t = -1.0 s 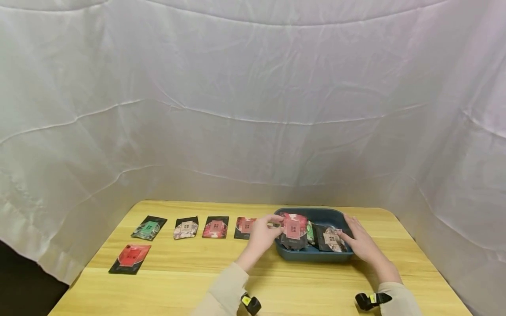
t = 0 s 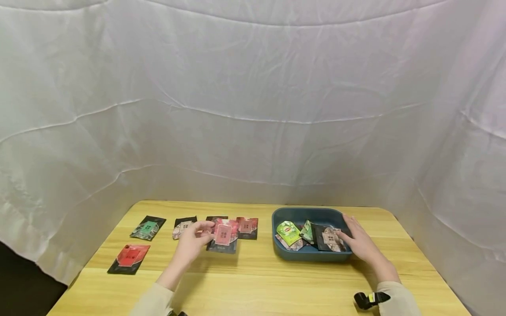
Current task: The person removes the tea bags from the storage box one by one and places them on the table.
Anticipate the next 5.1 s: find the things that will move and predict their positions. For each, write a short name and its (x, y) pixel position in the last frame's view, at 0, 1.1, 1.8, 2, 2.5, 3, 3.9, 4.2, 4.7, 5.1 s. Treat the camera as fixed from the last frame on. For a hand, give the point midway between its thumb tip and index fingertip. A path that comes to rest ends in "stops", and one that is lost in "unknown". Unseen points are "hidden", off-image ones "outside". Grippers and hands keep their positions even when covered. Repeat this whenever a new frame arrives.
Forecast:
pink and black tea bag: (224, 235) (176, 256) stops
left hand: (216, 230) (168, 250) (167, 243) (174, 238) (206, 226) (243, 219) (294, 226) (299, 231) (294, 230) (295, 228)

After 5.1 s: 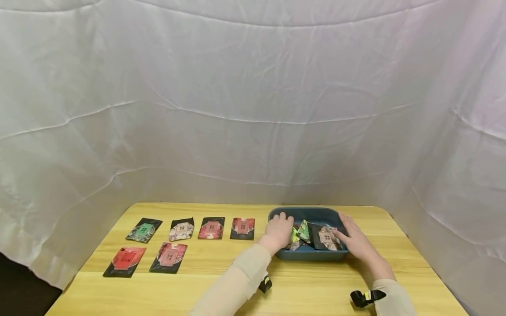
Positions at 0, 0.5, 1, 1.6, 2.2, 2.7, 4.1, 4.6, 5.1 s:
lime green Lipton tea bag: (294, 235) (290, 236) (283, 232) (241, 239) (208, 249) (207, 255) stops
left hand: (292, 228) (294, 222) (282, 217) (238, 226) (205, 239) (201, 245) (284, 223) (293, 222) (292, 232)

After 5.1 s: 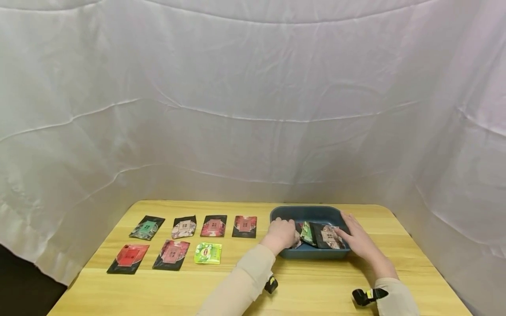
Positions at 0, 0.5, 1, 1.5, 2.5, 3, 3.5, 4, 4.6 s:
beige and black tea bag: (296, 238) (297, 237) (294, 234) (289, 229) (254, 235) (244, 249) (247, 256) stops
left hand: (295, 231) (297, 227) (298, 221) (291, 218) (250, 226) (238, 241) (237, 244) (248, 233) (285, 225)

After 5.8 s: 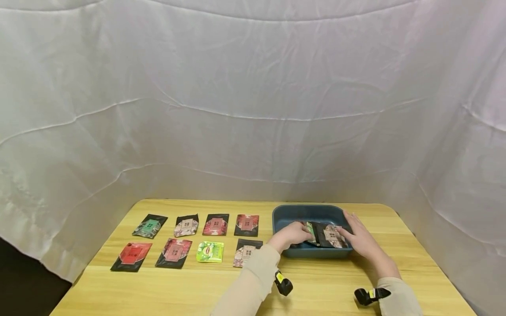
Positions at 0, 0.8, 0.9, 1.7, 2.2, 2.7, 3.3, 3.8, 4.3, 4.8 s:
green and black tea bag: (311, 233) (306, 229) (304, 228) (276, 222) (231, 237) (192, 252) (150, 270) (115, 287) (111, 294) (108, 296)
left hand: (315, 237) (304, 225) (301, 224) (269, 216) (225, 225) (188, 235) (146, 250) (117, 267) (108, 281) (101, 279)

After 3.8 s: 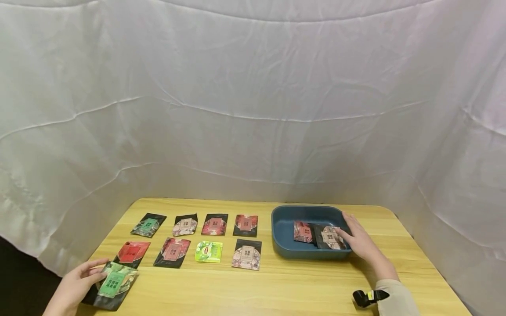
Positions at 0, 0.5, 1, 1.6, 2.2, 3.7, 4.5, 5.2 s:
green and black tea bag: (113, 286) (108, 293) (105, 295) stops
left hand: (115, 266) (106, 280) (99, 278) (127, 238) (182, 213) (309, 215) (323, 227) (321, 225)

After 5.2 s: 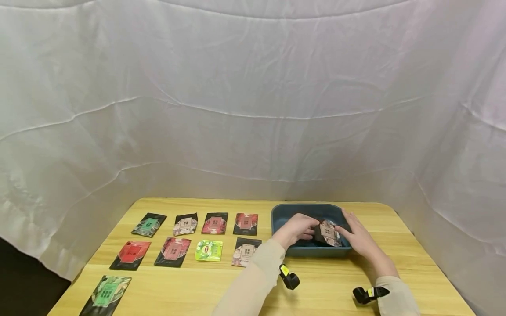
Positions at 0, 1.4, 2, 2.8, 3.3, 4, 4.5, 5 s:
beige and black tea bag: (327, 233) (271, 221) (224, 238) (167, 281) (159, 288) stops
left hand: (321, 223) (261, 214) (213, 231) (160, 270) (151, 284) (157, 259) (199, 231) (245, 219)

